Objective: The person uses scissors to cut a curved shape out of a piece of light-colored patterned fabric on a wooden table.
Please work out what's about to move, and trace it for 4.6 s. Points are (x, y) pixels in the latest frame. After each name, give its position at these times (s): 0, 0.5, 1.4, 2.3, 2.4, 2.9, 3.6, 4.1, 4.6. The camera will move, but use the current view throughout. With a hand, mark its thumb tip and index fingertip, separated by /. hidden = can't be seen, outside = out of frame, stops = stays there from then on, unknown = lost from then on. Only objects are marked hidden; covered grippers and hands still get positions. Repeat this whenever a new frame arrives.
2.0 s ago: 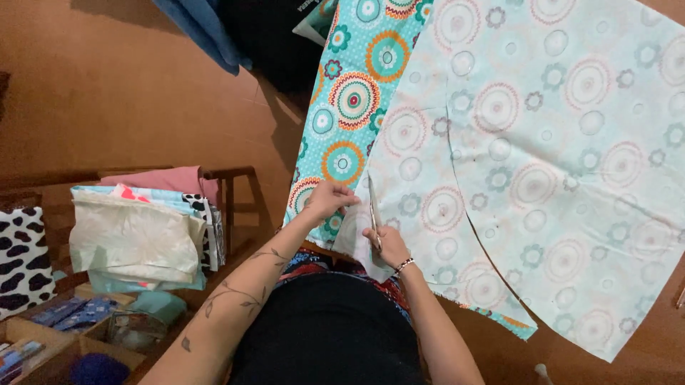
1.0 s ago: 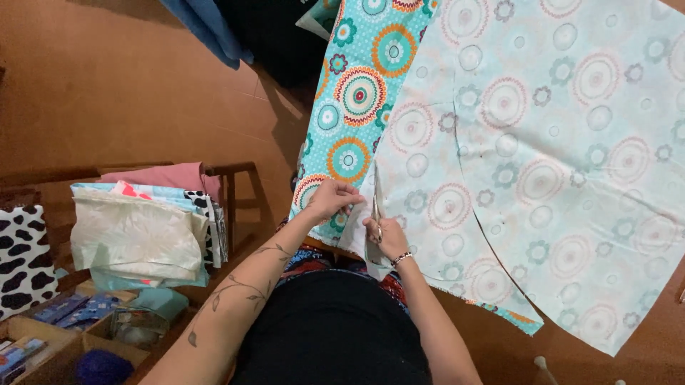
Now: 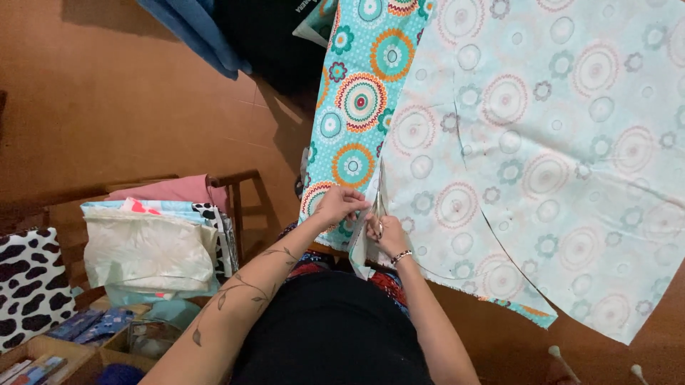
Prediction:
metal scissors: (379, 203) (378, 196) (373, 189) (374, 183) (375, 181) (377, 174) (370, 174) (372, 168) (367, 169)
left hand: (366, 206)/(363, 201) (364, 204)/(364, 201) (362, 205)/(363, 203) (359, 207)/(361, 202) (359, 207)/(362, 202) (362, 202)/(362, 201) (358, 207)/(353, 206) (351, 205)/(347, 208) (349, 174)/(352, 175)
right hand: (363, 213)/(372, 236) (361, 202)/(368, 228) (361, 211)/(366, 220) (360, 196)/(365, 213) (360, 197)/(364, 210) (358, 188)/(362, 203) (350, 191)/(354, 201) (353, 177)/(357, 197) (351, 180)/(351, 197)

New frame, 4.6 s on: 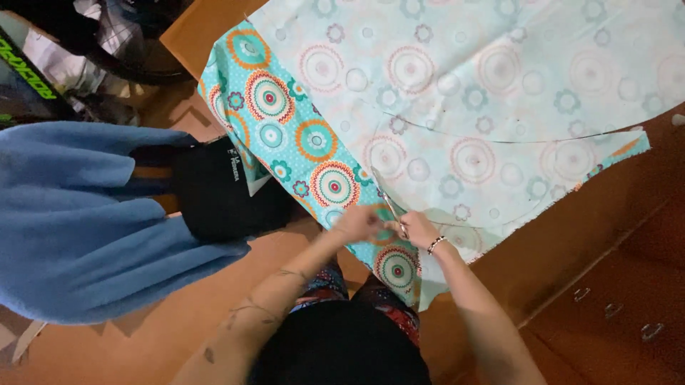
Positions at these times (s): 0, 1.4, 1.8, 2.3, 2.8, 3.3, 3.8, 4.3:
metal scissors: (391, 207) (382, 193) (379, 196) (377, 193) (376, 191) (372, 183) (368, 184) (370, 178)
left hand: (387, 232)/(389, 228) (355, 146)/(357, 123) (358, 146)/(361, 123) (364, 142)/(376, 124) (364, 144)/(373, 120) stops
right hand: (391, 227)/(405, 236) (384, 211)/(396, 228) (368, 210)/(385, 231) (366, 205)/(378, 229) (362, 201)/(377, 226) (359, 190)/(368, 218) (352, 192)/(361, 219) (353, 182)/(358, 207)

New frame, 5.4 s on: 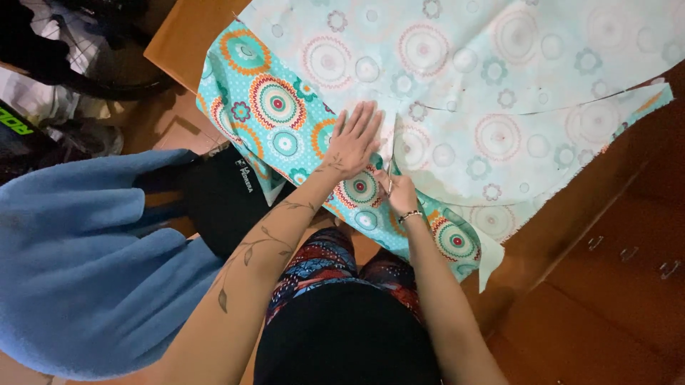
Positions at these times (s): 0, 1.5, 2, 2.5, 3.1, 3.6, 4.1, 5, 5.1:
metal scissors: (391, 163) (396, 141) (397, 137) (397, 136) (397, 155) (444, 200) (493, 205) (489, 189) (492, 186)
left hand: (380, 142)/(382, 112) (363, 109)/(365, 79) (365, 108)/(366, 79) (364, 109)/(366, 80) (364, 110)/(366, 80) (368, 111)/(371, 83) (456, 207)/(442, 200) (439, 229)/(424, 223) (446, 223)/(423, 220)
right hand: (374, 169)/(380, 196) (376, 147)/(374, 176) (379, 141)/(380, 174) (377, 142)/(380, 172) (382, 164)/(387, 195) (427, 206)/(431, 236) (487, 225)/(499, 241) (494, 226)/(507, 209) (493, 224)/(507, 206)

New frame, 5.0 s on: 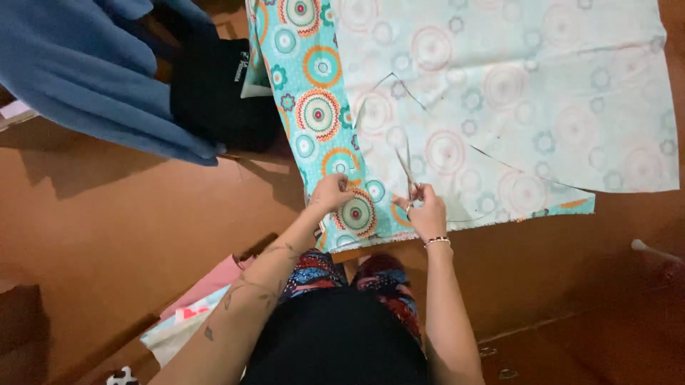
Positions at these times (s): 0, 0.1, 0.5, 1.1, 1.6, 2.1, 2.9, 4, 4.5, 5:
metal scissors: (410, 180) (413, 179) (409, 148) (377, 100) (384, 94) (403, 148) stops
large turquoise patterned fabric: (476, 80) (476, 80) (470, 69) (449, 63) stops
larger patterned fabric scrap: hidden hidden hidden hidden (338, 171) (330, 226) (434, 180) outside outside hidden
left hand: (354, 196)/(347, 187) (362, 191)/(348, 183) (364, 104)/(349, 114) (353, 99)/(360, 105) (325, 121)/(332, 121) (361, 205)/(355, 202) (480, 179)/(468, 171) (542, 142)/(541, 139) (474, 197)/(469, 195) (445, 228)/(422, 216)
right hand: (392, 200)/(410, 197) (391, 197)/(412, 197) (407, 161)/(417, 167) (382, 106)/(403, 111) (386, 107)/(409, 111) (415, 163)/(426, 155) (471, 166)/(477, 172) (667, 20)/(672, 8) (450, 165)/(448, 149) (427, 168)/(427, 151)

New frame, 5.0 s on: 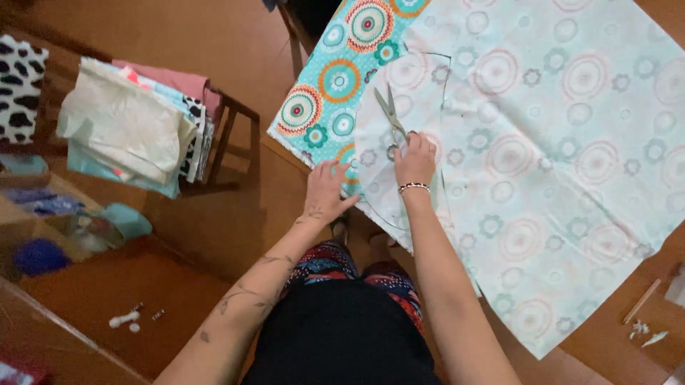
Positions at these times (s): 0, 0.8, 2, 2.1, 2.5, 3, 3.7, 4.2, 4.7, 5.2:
metal scissors: (395, 122) (417, 191) (416, 171) (409, 159) (384, 132) (372, 137) (358, 156) (360, 162) (488, 179) outside
large turquoise patterned fabric: (498, 112) (514, 119) (501, 108) (496, 106) (477, 95) (479, 83) (481, 86) (490, 115) stops
small turquoise and orange fabric scrap: hidden hidden hidden hidden hidden hidden (337, 163) (349, 181) (455, 177) outside
left hand: (355, 197)/(348, 166) (283, 104)/(281, 110) (339, 176)/(343, 172) (345, 175)/(338, 188) (350, 171)/(350, 175) (352, 170)/(353, 175) (357, 174)/(355, 178) (362, 186)/(360, 187) (398, 216)/(395, 212) (451, 250)/(445, 245)
right hand: (395, 152)/(408, 139) (396, 205)/(412, 214) (414, 188)/(424, 177) (424, 178)/(433, 161) (391, 141)/(394, 126) (380, 133)/(382, 115) (371, 158)/(375, 139) (375, 176)/(373, 164) (467, 187)/(475, 187) (681, 284)/(683, 285)

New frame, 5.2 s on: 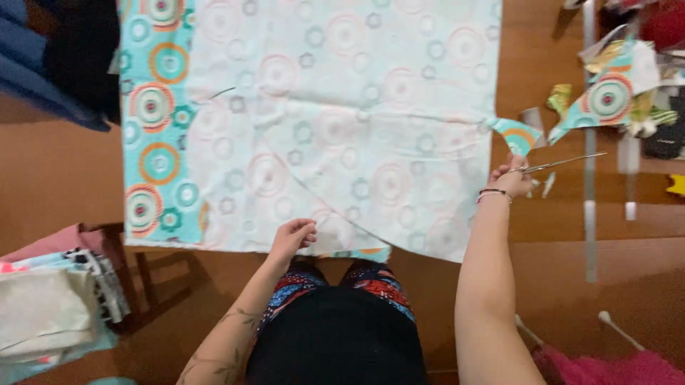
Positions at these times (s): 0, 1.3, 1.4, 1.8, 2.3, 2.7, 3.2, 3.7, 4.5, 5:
metal scissors: (546, 166) (360, 193) (359, 191) (367, 188) (348, 184) (343, 185) (343, 185) (340, 186) stops
large turquoise patterned fabric: (321, 102) (328, 86) (328, 86) (327, 73) (309, 77) (308, 86) stops
small turquoise and orange fabric scrap: (516, 136) (535, 158) (535, 158) (535, 158) hidden hidden hidden hidden hidden hidden
left hand: (315, 227)/(314, 223) (300, 218)/(307, 217) (293, 215)/(303, 212) (321, 228)/(318, 233) (329, 231)/(326, 233) stops
right hand: (518, 157)/(521, 157) (371, 220)/(383, 201) (373, 216)/(387, 199) (383, 204)/(395, 189) (371, 185)/(373, 166) (367, 185)/(369, 164) (366, 186)/(369, 165) (364, 190)/(367, 168) (360, 192)/(365, 173) (361, 192)/(366, 178)

